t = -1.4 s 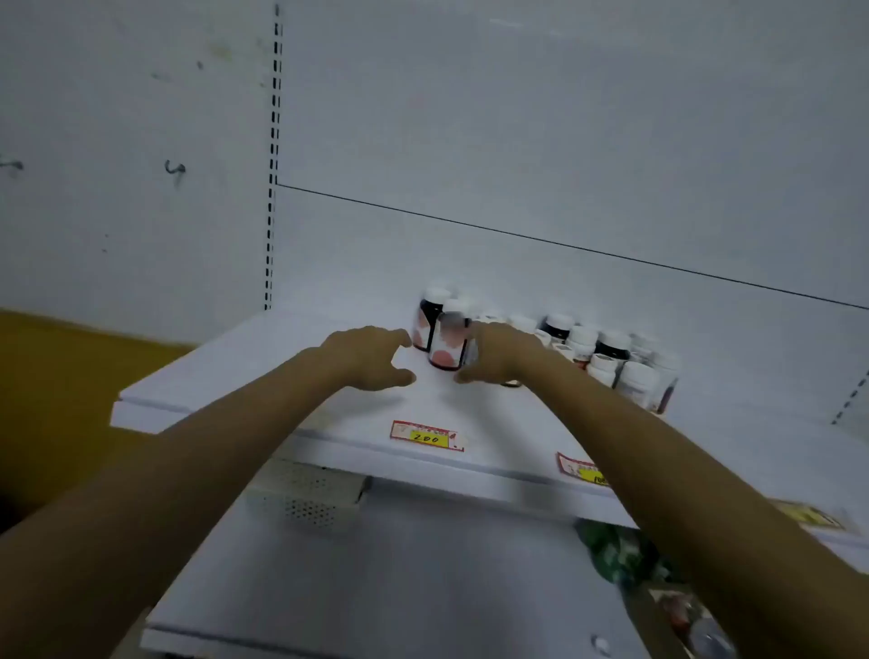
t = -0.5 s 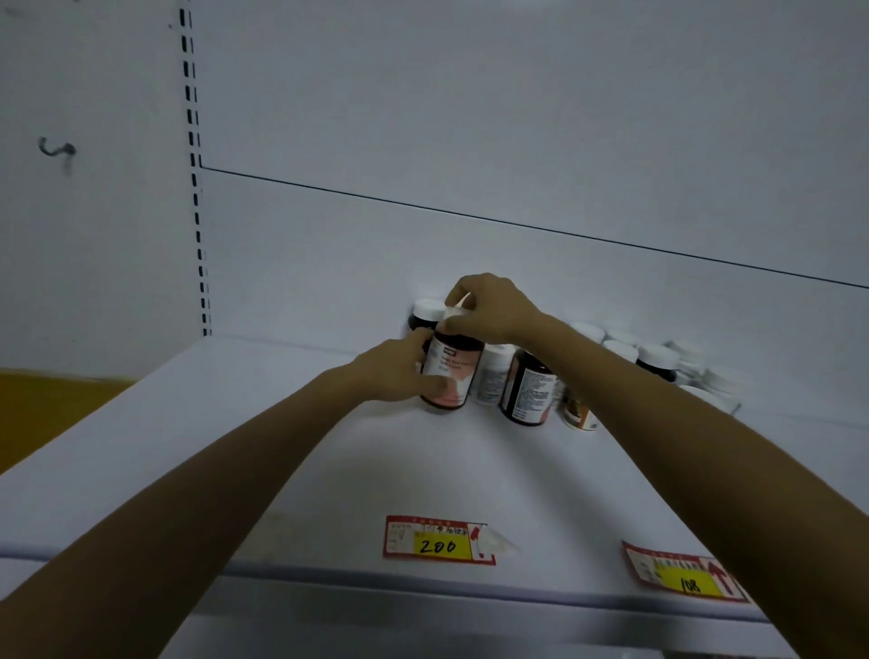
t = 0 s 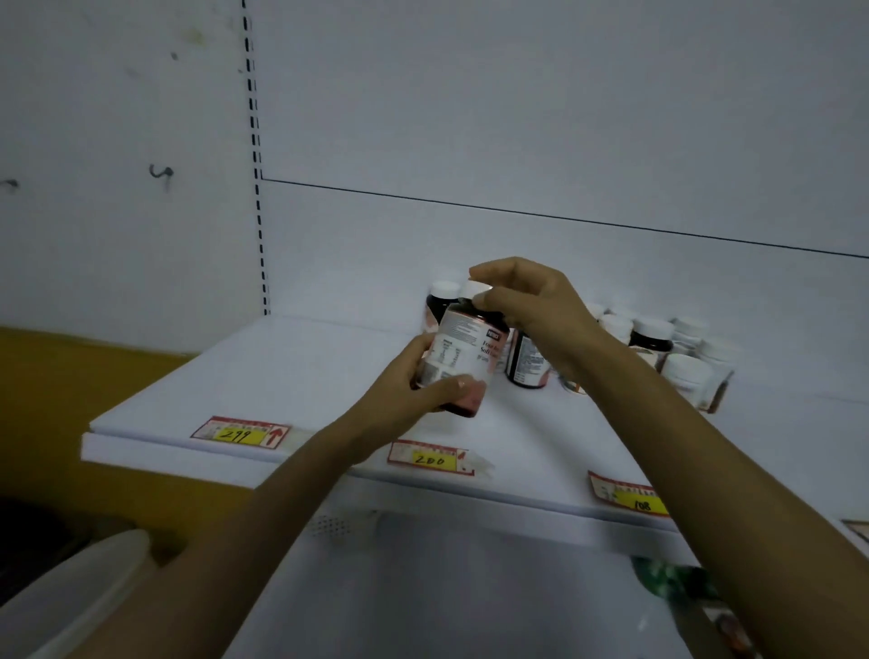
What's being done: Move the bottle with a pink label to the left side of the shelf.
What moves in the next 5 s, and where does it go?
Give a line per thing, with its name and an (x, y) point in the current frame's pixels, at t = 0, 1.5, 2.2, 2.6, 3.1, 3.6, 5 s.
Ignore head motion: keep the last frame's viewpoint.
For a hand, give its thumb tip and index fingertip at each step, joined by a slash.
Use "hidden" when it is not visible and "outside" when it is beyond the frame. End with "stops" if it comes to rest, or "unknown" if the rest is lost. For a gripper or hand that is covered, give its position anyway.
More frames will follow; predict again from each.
dark bottle with pink label: (462, 353) (255, 360) (244, 365) stops
dark bottle with pink label: (439, 307) (439, 307) (439, 307) (439, 307) (440, 317) (430, 317) (364, 400)
left hand: (468, 374)/(458, 336) (257, 400)/(242, 351) (232, 375)/(201, 288) (384, 360)/(366, 285) (436, 366)/(418, 325) (432, 365)/(413, 321) (326, 453)/(324, 407)
right hand: (475, 296)/(470, 276) (232, 395)/(260, 354) (255, 371)/(294, 325) (384, 311)/(394, 289) (435, 290)/(436, 269) (423, 294)/(421, 273) (372, 418)/(398, 393)

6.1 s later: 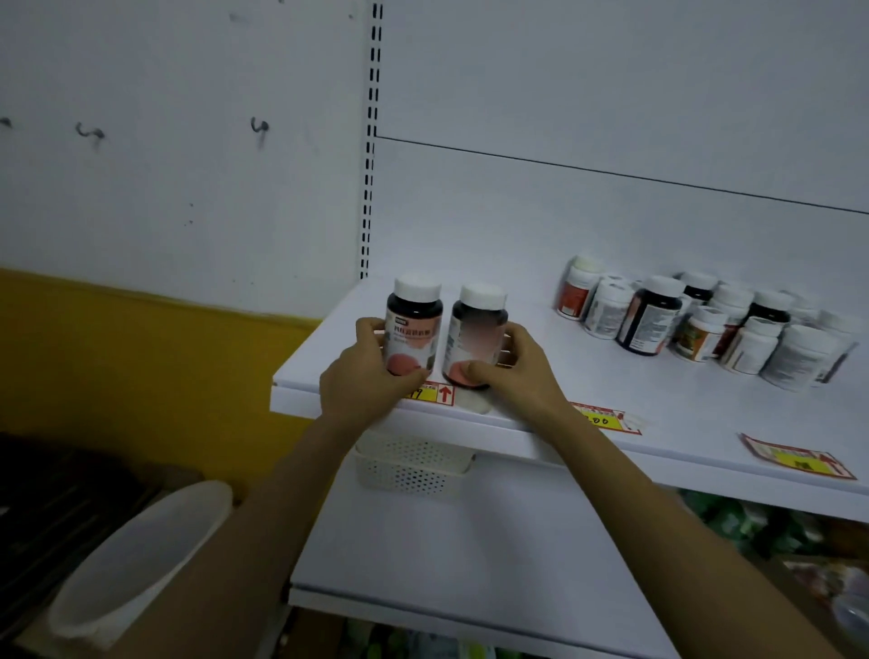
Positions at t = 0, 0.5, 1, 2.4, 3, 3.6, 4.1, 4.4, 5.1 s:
dark bottle with pink label: (650, 315) (650, 315) (650, 315) (674, 330) (673, 331) (692, 309) (651, 253) (522, 255) (412, 267)
left hand: (430, 368)/(385, 324) (431, 369)/(389, 321) (528, 351)/(490, 291) (688, 357)/(649, 323) (680, 354)/(652, 329) (701, 330)/(677, 305) (643, 276)/(610, 241) (486, 198)/(467, 205) (385, 258)/(400, 271)
right hand: (458, 370)/(482, 331) (449, 366)/(475, 332) (542, 352)/(553, 301) (692, 278)/(681, 272) (669, 350)/(660, 328) (677, 306)/(659, 303) (655, 213)/(647, 216) (518, 220)/(521, 231) (427, 275)/(423, 270)

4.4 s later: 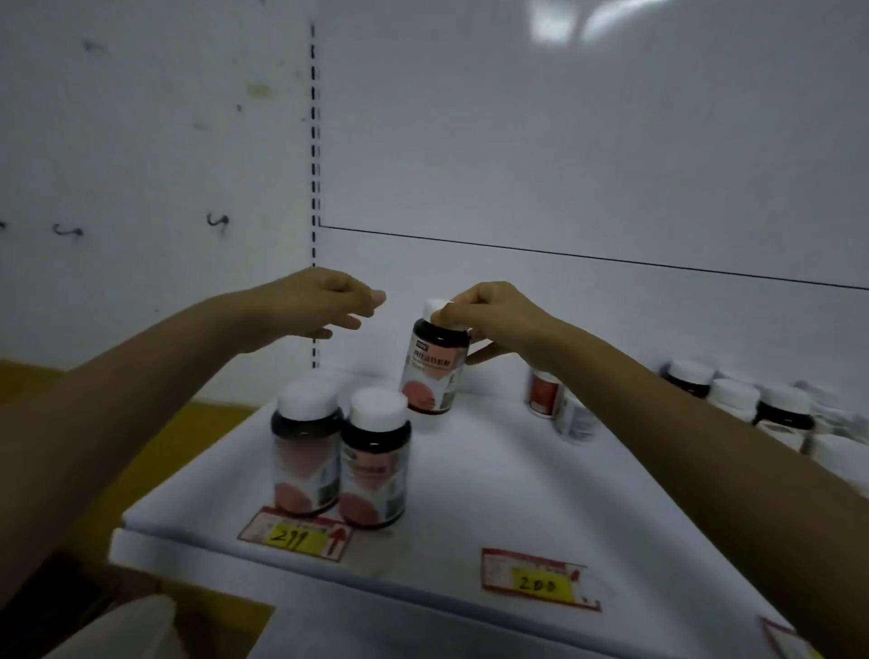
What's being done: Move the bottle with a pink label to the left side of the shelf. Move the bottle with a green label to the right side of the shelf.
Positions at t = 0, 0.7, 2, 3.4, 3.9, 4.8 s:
dark bottle with pink label: (436, 359) (326, 371) hidden (373, 401) stops
small white bottle with green and orange label: (701, 439) (701, 439) (701, 439) (693, 450) (709, 459) outside
left hand: (388, 294)/(381, 299) (286, 360)/(320, 370) (598, 321)/(564, 298) (731, 477)/(684, 437) (749, 495)/(693, 460) outside
right hand: (437, 316)/(448, 326) (338, 379)/(340, 371) (593, 323)/(580, 320) (721, 426)/(727, 395) (726, 465)/(709, 478) outside

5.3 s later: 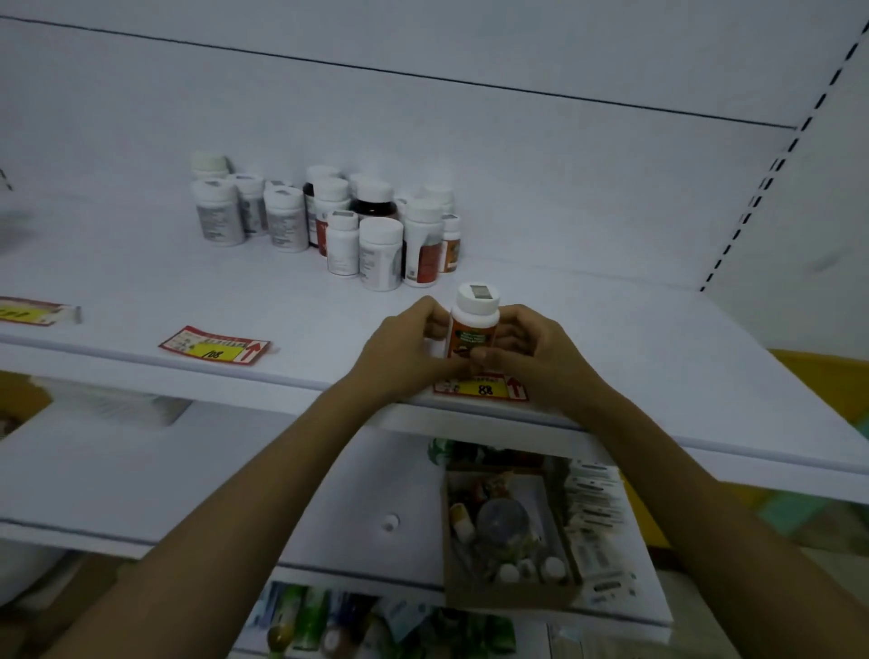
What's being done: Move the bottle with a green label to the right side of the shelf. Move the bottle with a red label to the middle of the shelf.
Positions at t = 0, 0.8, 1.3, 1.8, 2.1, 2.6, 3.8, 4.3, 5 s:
white bottle with red label: (329, 215) (329, 215) (329, 215) (324, 220) (320, 219) (275, 238) (249, 196) (211, 326) (109, 305)
left hand: (475, 359)/(451, 327) (460, 330)/(438, 276) (312, 255)/(310, 236) (276, 265)/(284, 255) (268, 258)/(277, 249) (261, 251)/(262, 230) (233, 240)/(216, 184) (141, 421)/(153, 336) (37, 382)/(48, 300)
right hand: (473, 354)/(479, 320) (478, 272)/(490, 243) (313, 203)/(330, 187) (302, 193)/(328, 167) (297, 195)/(316, 169) (255, 200)/(283, 187) (228, 201)/(263, 190) (200, 362)/(228, 321) (67, 348)/(109, 302)

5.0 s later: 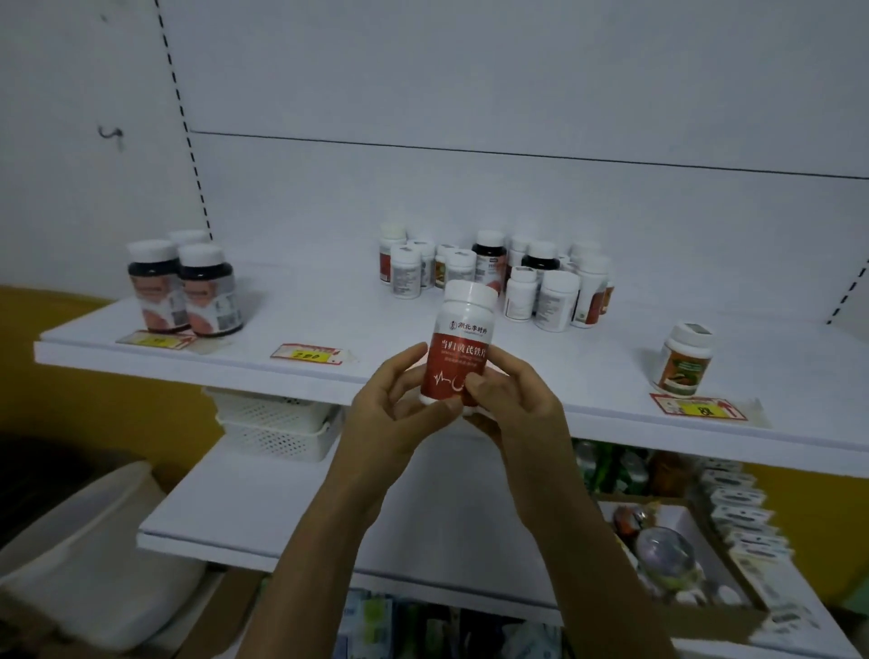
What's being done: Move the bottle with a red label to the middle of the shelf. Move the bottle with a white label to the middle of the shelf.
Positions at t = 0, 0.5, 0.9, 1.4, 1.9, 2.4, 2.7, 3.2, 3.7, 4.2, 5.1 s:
white bottle with red label: (459, 345) (458, 306) (467, 321) (464, 319) (338, 295) (301, 303) stops
left hand: (456, 400)/(432, 342) (454, 351)/(445, 305) (466, 359)/(457, 320) (462, 354)/(454, 317) (342, 333)/(331, 293) (305, 341)/(292, 299) (304, 340)/(294, 299) (284, 344)/(281, 335) (283, 341)/(293, 337) (294, 312)/(303, 320) (411, 320)/(404, 294)
right hand: (472, 375)/(480, 342) (449, 338)/(476, 298) (453, 352)/(483, 312) (457, 343)/(477, 312) (333, 321)/(349, 305) (288, 331)/(315, 299) (293, 336)/(315, 306) (300, 329)/(315, 312) (301, 328)/(317, 306) (344, 314)/(355, 287) (385, 257)/(407, 238)

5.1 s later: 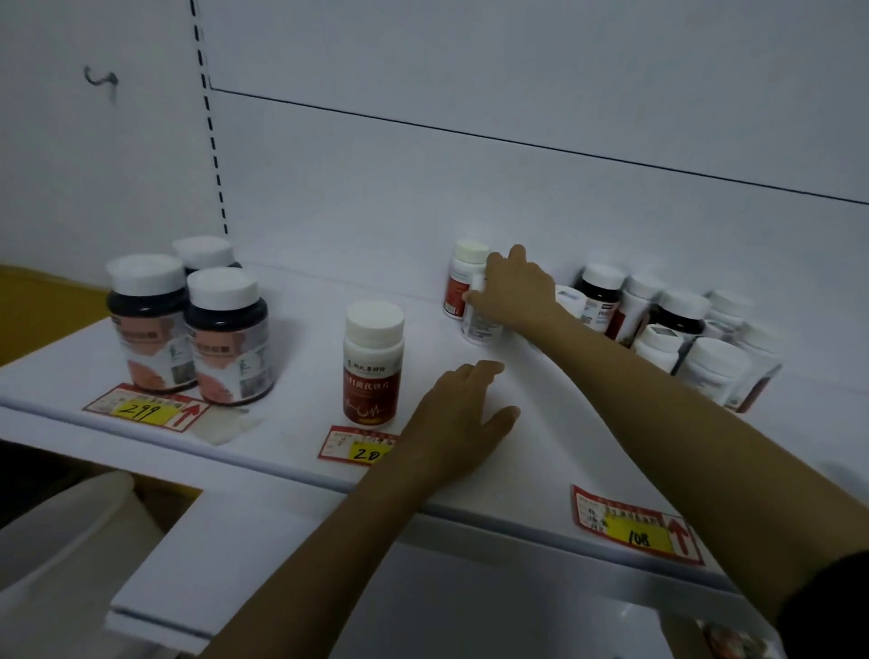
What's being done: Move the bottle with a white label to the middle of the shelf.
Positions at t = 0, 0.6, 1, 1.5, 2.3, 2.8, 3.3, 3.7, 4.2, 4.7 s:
white bottle with white label: (481, 311) (561, 395) (647, 438) (643, 424) (621, 442) stops
wide white bottle with white label: (709, 372) (709, 372) (709, 372) (709, 372) (709, 372) (709, 372) (709, 372) (709, 372) (706, 379) (826, 420)
left hand: (519, 401)/(503, 354) (577, 407)/(534, 319) (662, 456)/(625, 375) (664, 463)/(614, 372) (634, 480)/(597, 401) (655, 473)/(579, 361) outside/(829, 394) (816, 476)/(749, 404) (785, 457)/(720, 391) outside/(809, 383)
right hand: (465, 289)/(492, 264) (581, 358)/(582, 339) (680, 409)/(664, 368) (677, 427)/(665, 394) (630, 460)/(636, 407) (670, 431)/(661, 400) (759, 411)/(746, 393) (760, 351)/(753, 321) (702, 369)/(709, 337) (842, 365)/(849, 365)

